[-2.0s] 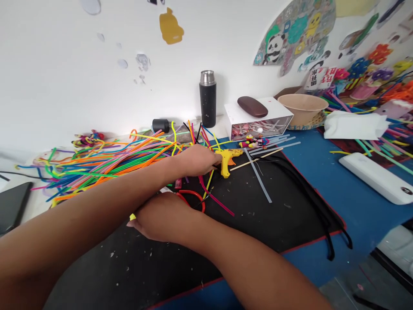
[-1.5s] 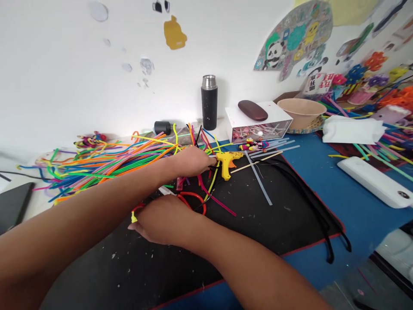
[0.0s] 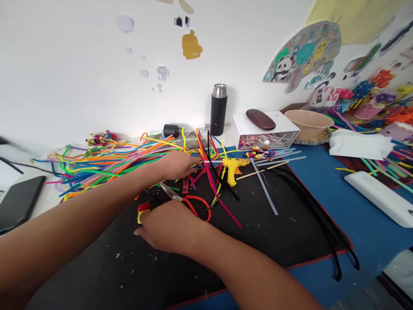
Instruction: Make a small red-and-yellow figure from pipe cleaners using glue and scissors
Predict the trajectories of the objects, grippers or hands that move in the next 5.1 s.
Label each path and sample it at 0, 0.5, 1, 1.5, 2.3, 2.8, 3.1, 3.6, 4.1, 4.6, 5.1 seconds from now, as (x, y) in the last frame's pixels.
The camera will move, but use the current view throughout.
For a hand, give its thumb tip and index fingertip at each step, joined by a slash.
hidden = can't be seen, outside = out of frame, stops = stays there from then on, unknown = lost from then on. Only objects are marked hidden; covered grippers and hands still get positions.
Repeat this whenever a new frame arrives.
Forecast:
left hand: (194, 169)/(199, 166) (198, 165)/(195, 166) (217, 179)/(222, 182) (218, 181)/(220, 187) (159, 186)/(160, 190) (148, 196)/(157, 201) (177, 180)/(183, 188) (188, 163)/(199, 148) (171, 165)/(168, 167) (170, 163)/(171, 156) (173, 158)/(176, 149)
right hand: (135, 234)/(149, 226) (134, 235)/(148, 227) (133, 234)/(146, 227) (130, 231)/(135, 218) (136, 237)/(149, 224) (136, 237)/(148, 223) (136, 238)/(148, 224) stops

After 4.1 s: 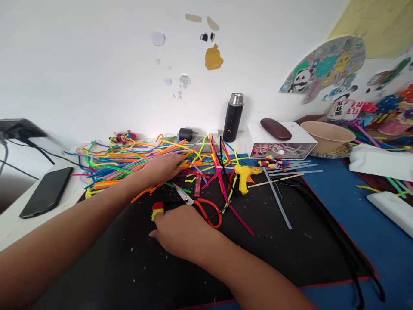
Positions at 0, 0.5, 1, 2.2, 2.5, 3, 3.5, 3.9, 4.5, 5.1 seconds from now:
pile of colorful pipe cleaners: (143, 162) (143, 160) (139, 162) (137, 169) stops
left hand: (185, 167)/(182, 169) (185, 165)/(185, 158) (188, 160)/(190, 152) (158, 218)/(157, 220) (152, 206)/(152, 217) (144, 199)/(147, 212) (145, 200)/(143, 215) (146, 202)/(140, 215) (144, 197)/(137, 213) (147, 206)/(148, 207)
right hand: (150, 237)/(161, 224) (150, 237)/(160, 225) (150, 238)/(160, 225) (155, 203)/(158, 213) (156, 202)/(160, 209) (153, 207)/(157, 216) (154, 206)/(158, 218) (155, 207)/(158, 219) (155, 206)/(158, 218) (157, 201)/(162, 214)

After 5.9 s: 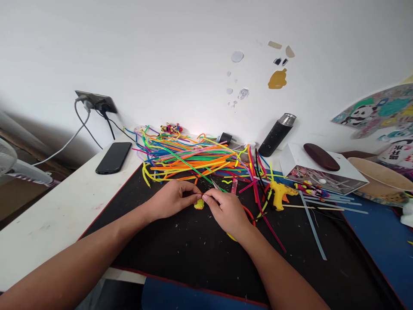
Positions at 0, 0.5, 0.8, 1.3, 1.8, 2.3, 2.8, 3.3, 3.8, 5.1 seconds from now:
right hand: (204, 196)/(201, 202) (204, 197)/(201, 204) (205, 197)/(201, 204) (204, 197)/(200, 204) (203, 199)/(205, 210) (204, 199)/(207, 211) (203, 199)/(203, 209) (203, 200)/(206, 212) (202, 201)/(205, 212) (205, 197)/(202, 205)

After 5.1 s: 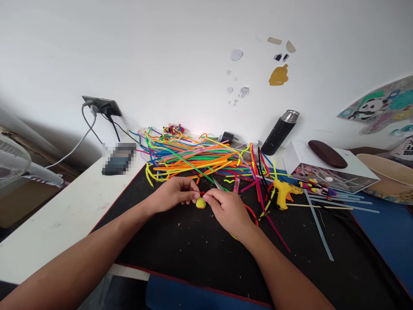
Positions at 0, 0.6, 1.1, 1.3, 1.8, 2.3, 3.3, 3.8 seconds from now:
left hand: (202, 197)/(197, 198) (202, 193)/(198, 193) stops

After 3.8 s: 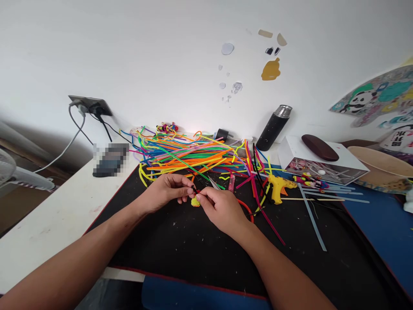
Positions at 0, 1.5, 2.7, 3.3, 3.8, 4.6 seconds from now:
left hand: (195, 191)/(193, 190) (188, 178)/(192, 175) (196, 185)/(192, 189) (182, 174)/(182, 178) (195, 182)/(192, 189) (195, 184)/(191, 187)
right hand: (199, 196)/(200, 205) (199, 191)/(200, 202) (199, 193)/(199, 198) (197, 195)/(198, 202) (200, 191)/(200, 197) (200, 191)/(196, 194)

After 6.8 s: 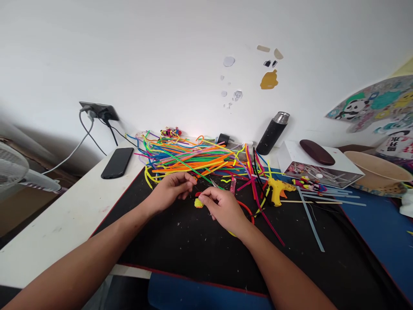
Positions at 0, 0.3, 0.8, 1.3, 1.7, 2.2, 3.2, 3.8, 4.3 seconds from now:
short black pipe cleaner piece: (197, 194) (199, 193) (199, 193) (200, 194) (201, 192) (200, 182) (201, 185) stops
left hand: (195, 182)/(194, 183) (177, 161)/(176, 168) (187, 171)/(183, 179) (201, 194)/(199, 197) (199, 194)/(197, 199) (198, 183)/(194, 189) (194, 176)/(195, 182) (199, 182)/(195, 189) (194, 178)/(188, 189)
right hand: (200, 196)/(199, 203) (202, 194)/(201, 200) (201, 194)/(200, 201) (202, 194)/(201, 201) (206, 188)/(203, 196) (223, 174)/(227, 195) (208, 187)/(209, 194) stops

